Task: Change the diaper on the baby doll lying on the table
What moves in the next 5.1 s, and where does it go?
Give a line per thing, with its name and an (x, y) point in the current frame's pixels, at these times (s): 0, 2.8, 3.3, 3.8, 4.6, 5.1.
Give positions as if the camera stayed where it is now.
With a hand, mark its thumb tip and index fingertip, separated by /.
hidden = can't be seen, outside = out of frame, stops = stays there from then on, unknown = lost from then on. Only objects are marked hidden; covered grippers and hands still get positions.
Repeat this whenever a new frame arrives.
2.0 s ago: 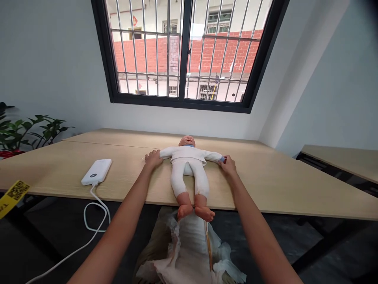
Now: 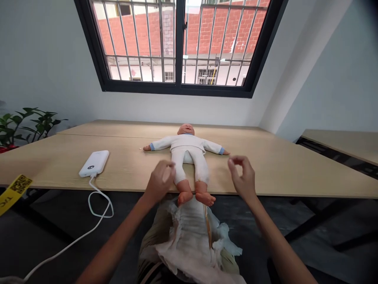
baby doll in white outfit: (187, 145) (187, 140) stops
white disposable diaper: (192, 239) (230, 191) (227, 191) (255, 195) hidden hidden
left hand: (172, 167)/(174, 165) (184, 164)/(180, 168) (192, 152)/(201, 159) (188, 146)/(198, 154) (193, 109)/(206, 117) (184, 153)/(192, 160)
right hand: (229, 160)/(229, 160) (229, 170)/(227, 170) (223, 167)/(219, 164) (250, 170)/(253, 173) unknown

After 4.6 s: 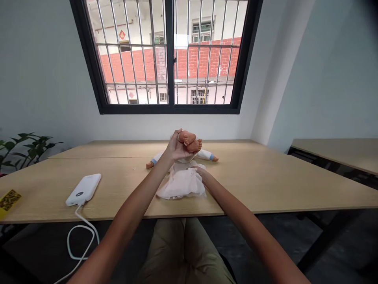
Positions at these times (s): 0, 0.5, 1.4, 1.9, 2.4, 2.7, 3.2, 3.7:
white disposable diaper: hidden hidden (186, 184) (180, 182) (181, 183) (181, 183) (180, 185) (183, 163)
left hand: (183, 129)/(195, 136) (177, 172)/(185, 179) (179, 135)/(190, 141) (178, 173)/(189, 179) (162, 173)/(159, 175) (160, 179)/(160, 166) (165, 182)/(172, 185) (175, 157)/(178, 159)

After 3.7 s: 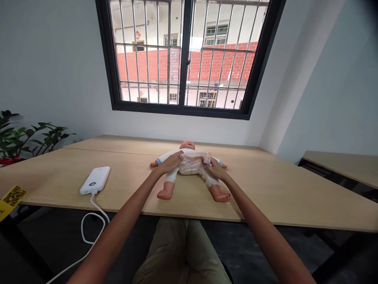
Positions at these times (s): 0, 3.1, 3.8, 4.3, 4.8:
left hand: (184, 158)/(187, 160) (201, 171)/(202, 159) (211, 172)/(206, 173) (211, 171)/(206, 169) (211, 171)/(207, 164)
right hand: (204, 163)/(199, 161) (202, 164)/(201, 164) (205, 164)/(205, 167) (207, 168)/(211, 167) (207, 161)/(209, 159)

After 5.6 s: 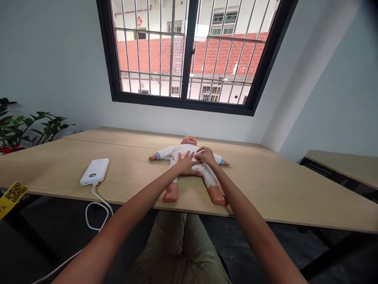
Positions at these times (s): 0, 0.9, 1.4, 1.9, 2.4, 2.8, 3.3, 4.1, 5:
left hand: (203, 175)/(203, 162) (199, 167)/(197, 160) (198, 167)/(195, 162) (170, 151)/(172, 152) (174, 159)/(173, 158) (169, 159)/(167, 157) (173, 161)/(172, 158) (177, 158)/(177, 158) (184, 154)/(183, 152)
right hand: (196, 157)/(197, 152) (193, 158)/(198, 156) (204, 153)/(203, 153) (197, 155)/(194, 157) (198, 152)/(197, 150) (198, 151)/(197, 149) (199, 156)/(195, 157) (179, 157)/(179, 158) (186, 153)/(188, 150)

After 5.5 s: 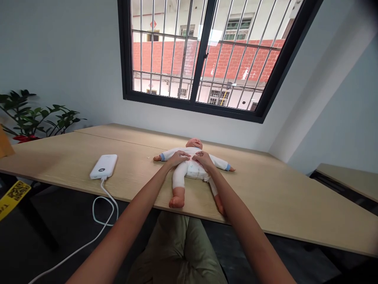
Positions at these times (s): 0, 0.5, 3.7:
baby doll in white outfit: (193, 158) (193, 158) (204, 150)
white disposable diaper: (195, 169) (195, 169) (203, 164)
left hand: (190, 159)/(191, 157) (187, 159)/(188, 158) (202, 149)/(203, 147)
right hand: (193, 158)/(197, 155) (189, 157)/(190, 156) (220, 149)/(213, 144)

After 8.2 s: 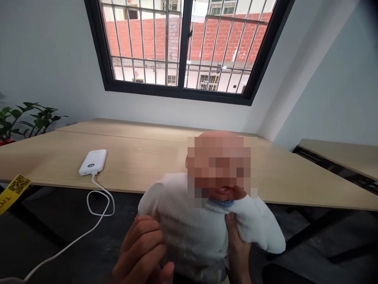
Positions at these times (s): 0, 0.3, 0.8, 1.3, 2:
baby doll in white outfit: (200, 229) (205, 222) (213, 218) (210, 212) (209, 209)
white disposable diaper: hidden (203, 262) (197, 245) (194, 233) (185, 248)
left hand: (169, 248)/(167, 257) (183, 241)/(176, 243) (175, 229)/(177, 234) (212, 264)/(212, 264) (174, 222)/(175, 229)
right hand: (225, 212)/(231, 201) (232, 209)/(235, 202) (243, 207)/(247, 200) (239, 200)/(239, 198) (243, 198)/(250, 191)

